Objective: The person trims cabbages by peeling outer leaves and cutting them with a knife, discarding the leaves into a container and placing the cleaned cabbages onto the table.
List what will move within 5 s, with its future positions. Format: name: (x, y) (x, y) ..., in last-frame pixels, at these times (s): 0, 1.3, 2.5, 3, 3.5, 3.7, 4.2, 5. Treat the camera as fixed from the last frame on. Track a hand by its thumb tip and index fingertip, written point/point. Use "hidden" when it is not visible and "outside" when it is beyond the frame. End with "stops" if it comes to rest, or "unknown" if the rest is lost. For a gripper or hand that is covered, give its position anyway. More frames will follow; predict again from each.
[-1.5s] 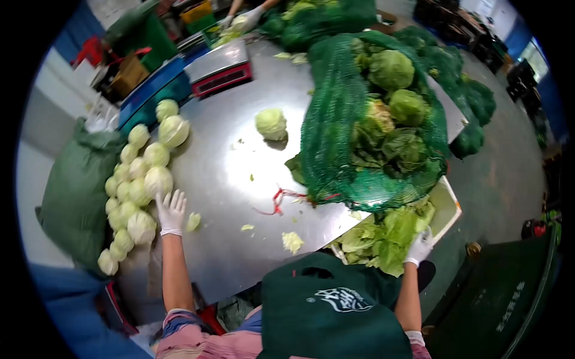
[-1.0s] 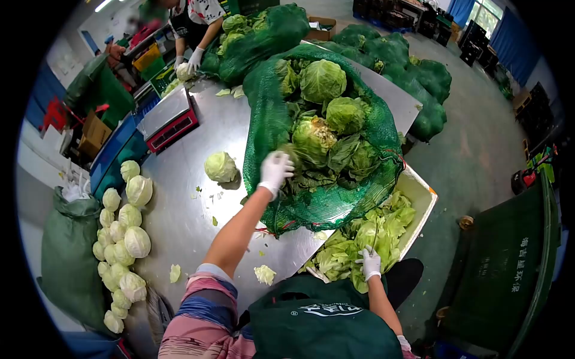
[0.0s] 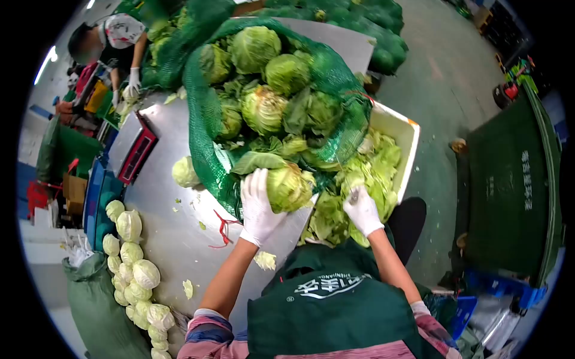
knife with wooden handle: hidden (318, 200) (319, 187) (315, 188) (311, 190) (309, 191) hidden hidden
large green cabbage: (285, 186) (294, 212) (297, 191) (304, 194) (303, 199) (301, 194) (307, 197) (307, 196)
left hand: (284, 207)/(265, 170) (304, 228)/(275, 196) (305, 198)/(281, 176) (312, 205)/(284, 179) (308, 208)/(283, 186) (308, 200)/(288, 183) (312, 203)/(289, 185) (313, 210)/(291, 179)
right hand: (346, 200)/(353, 194) (318, 211)/(322, 197) (320, 198)/(318, 190) (327, 180)/(328, 175) (324, 194)/(339, 173) (314, 205)/(322, 181) (344, 179)/(338, 180) (348, 180)/(369, 163)

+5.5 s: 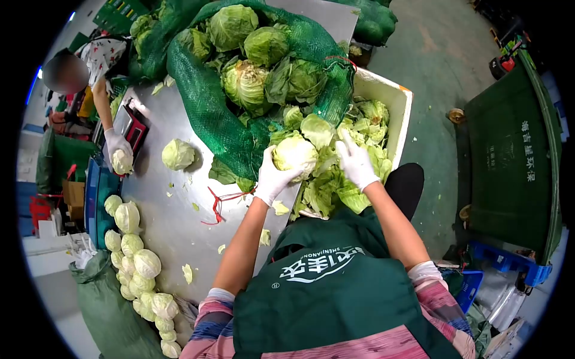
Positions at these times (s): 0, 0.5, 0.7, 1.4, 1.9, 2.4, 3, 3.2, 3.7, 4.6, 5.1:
knife with wooden handle: hidden (297, 147) (343, 129) (313, 139) (305, 137) (302, 127) (289, 162) (284, 161) (284, 171) (284, 189) (295, 170)
large green cabbage: (295, 158) (293, 156) (293, 164) (279, 161) (278, 162) (284, 168) (283, 170) (282, 172) (285, 183) (288, 189) (292, 189)
left hand: (301, 167)/(275, 144) (302, 167)/(278, 144) (298, 182)/(275, 152) (273, 179)/(256, 166) (276, 178)/(254, 160) (289, 179)/(265, 163) (292, 187)/(267, 158) (292, 189)/(267, 158) (286, 205)/(270, 174) (301, 202)/(277, 176) (300, 209)/(273, 175)
right hand: (337, 144)/(341, 134) (305, 153)/(302, 136) (344, 133)/(346, 128) (304, 149)/(309, 147) (303, 152)/(309, 151) (297, 142)/(306, 144) (299, 176)/(304, 152) (294, 173)/(301, 149) (308, 150)/(308, 145) (292, 198)/(304, 166) (301, 184)/(305, 172)

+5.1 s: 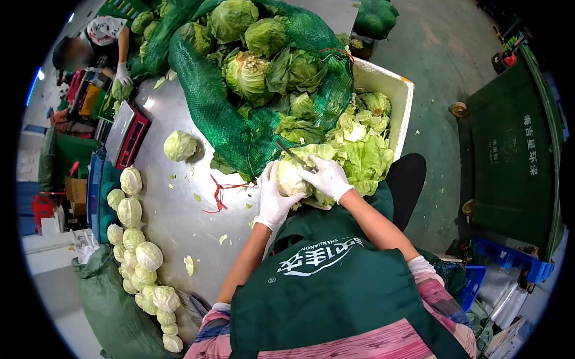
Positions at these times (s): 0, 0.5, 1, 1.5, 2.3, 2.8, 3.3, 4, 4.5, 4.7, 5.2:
knife with wooden handle: (296, 157) (300, 161) (342, 116) (309, 129) (288, 144) (328, 120) (283, 174) (317, 192) (286, 199) (296, 193) (313, 193)
large green cabbage: (293, 177) (275, 181) (249, 177) (246, 181) (253, 189) (255, 186) (258, 183) (287, 161) (245, 190) (190, 230) (140, 306)
left hand: (301, 196)/(274, 163) (288, 191)/(259, 171) (226, 180)/(259, 165) (218, 178)/(245, 165) (221, 185)/(250, 167) (225, 180)/(254, 163) (251, 181)/(269, 166) (220, 193)/(236, 166) (226, 212)/(238, 183) (185, 236)/(194, 217) (142, 313)/(144, 304)
right hand: (302, 171)/(307, 160) (295, 177)/(317, 154) (333, 137)/(353, 112) (310, 172)/(311, 160) (278, 176)/(280, 171) (322, 157)/(325, 153) (274, 178)/(273, 168) (306, 147)/(282, 163) (268, 175)/(261, 192) (280, 176)/(278, 185) (298, 176)/(297, 185)

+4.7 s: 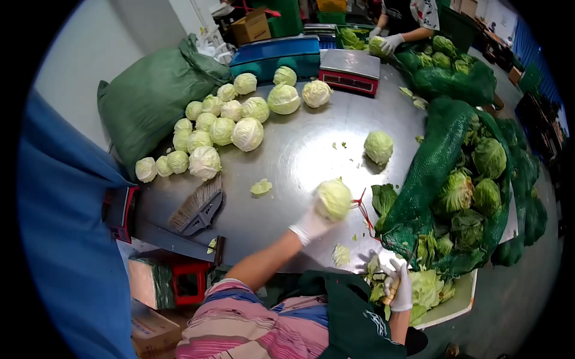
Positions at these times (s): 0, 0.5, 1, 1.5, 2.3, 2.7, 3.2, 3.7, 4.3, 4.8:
knife with wooden handle: (394, 280) (391, 289) (382, 295) (385, 302) (418, 291) (441, 281) (423, 273) (408, 271) stops
large green cabbage: (332, 199) (193, 139) (206, 137) hidden hidden hidden hidden hidden hidden hidden
small green cabbage: (486, 197) (486, 197) (486, 197) (486, 197) (494, 199) (453, 240) (406, 264) (407, 264) (408, 262) (392, 261)
left hand: (318, 192)/(334, 192) (181, 140)/(190, 138) (304, 131)/(302, 133) (463, 189)/(447, 181) (486, 211)/(502, 187) (457, 238)/(455, 235) (401, 281)/(419, 248) (401, 279)/(418, 244) (403, 278)/(418, 244) (386, 278)/(398, 240)
right hand: (407, 264)/(391, 261) (402, 272)/(390, 272) (392, 276)/(383, 275) (396, 290)/(387, 288) (412, 292)/(405, 291) (435, 278)/(433, 275) (408, 280)/(408, 280) (401, 284)/(404, 284) (405, 282)/(406, 282) (398, 279)/(395, 279)

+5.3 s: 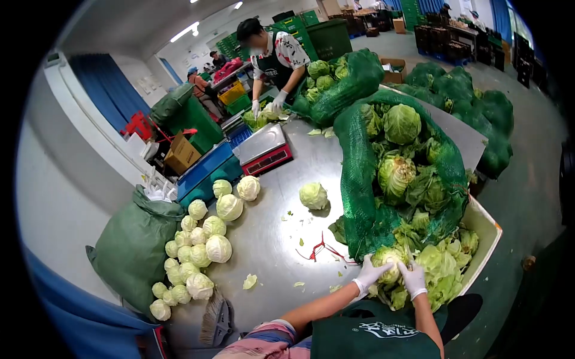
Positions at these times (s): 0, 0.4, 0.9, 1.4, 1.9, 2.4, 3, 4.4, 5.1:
knife with wooden handle: (410, 258) (408, 258) (410, 268) (401, 265) (392, 262) (418, 260) (414, 269) (391, 258) (394, 257)
left hand: (391, 263)/(374, 255) (388, 268)/(372, 260) (384, 265)/(383, 263) (388, 268)/(382, 262) (388, 271)/(378, 260) (377, 272)/(374, 259) (377, 269)/(372, 258) (396, 275)/(387, 249) (386, 286)/(385, 250)
right hand: (399, 263)/(404, 263) (402, 259)/(406, 258) (405, 272)/(411, 263) (397, 269)/(406, 257) (397, 271)/(407, 253) (413, 263)/(422, 257) (407, 273)/(411, 270) (396, 268)/(409, 253) (426, 263)/(436, 254)

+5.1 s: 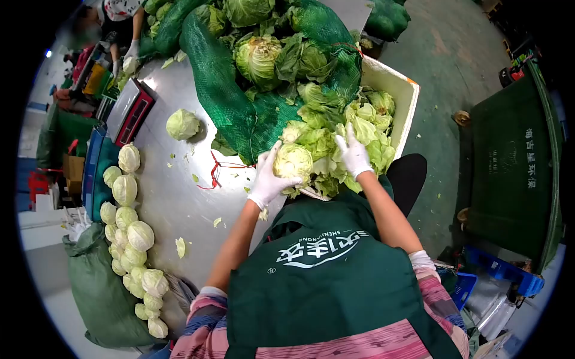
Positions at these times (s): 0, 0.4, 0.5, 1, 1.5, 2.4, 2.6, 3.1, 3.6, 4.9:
small green cabbage: (292, 164) (290, 150) (289, 150) (294, 157) (288, 155) (287, 157) (285, 155) (297, 144) (297, 145) (290, 143)
left hand: (299, 182)/(277, 142) (301, 161)/(277, 135) (303, 161)/(281, 136) (302, 173)/(276, 140) (295, 169)/(273, 138) (294, 174)/(272, 146) (296, 173)/(272, 144) (310, 161)/(287, 127) (307, 161)/(283, 133) (298, 153)/(285, 129)
right hand: (336, 138)/(344, 123) (301, 153)/(305, 133) (300, 154)/(303, 132) (324, 128)/(327, 123) (303, 151)/(306, 130) (317, 130)/(325, 115) (295, 154)/(305, 130) (307, 159)/(314, 134) (337, 124)/(351, 112) (311, 154)/(306, 121)

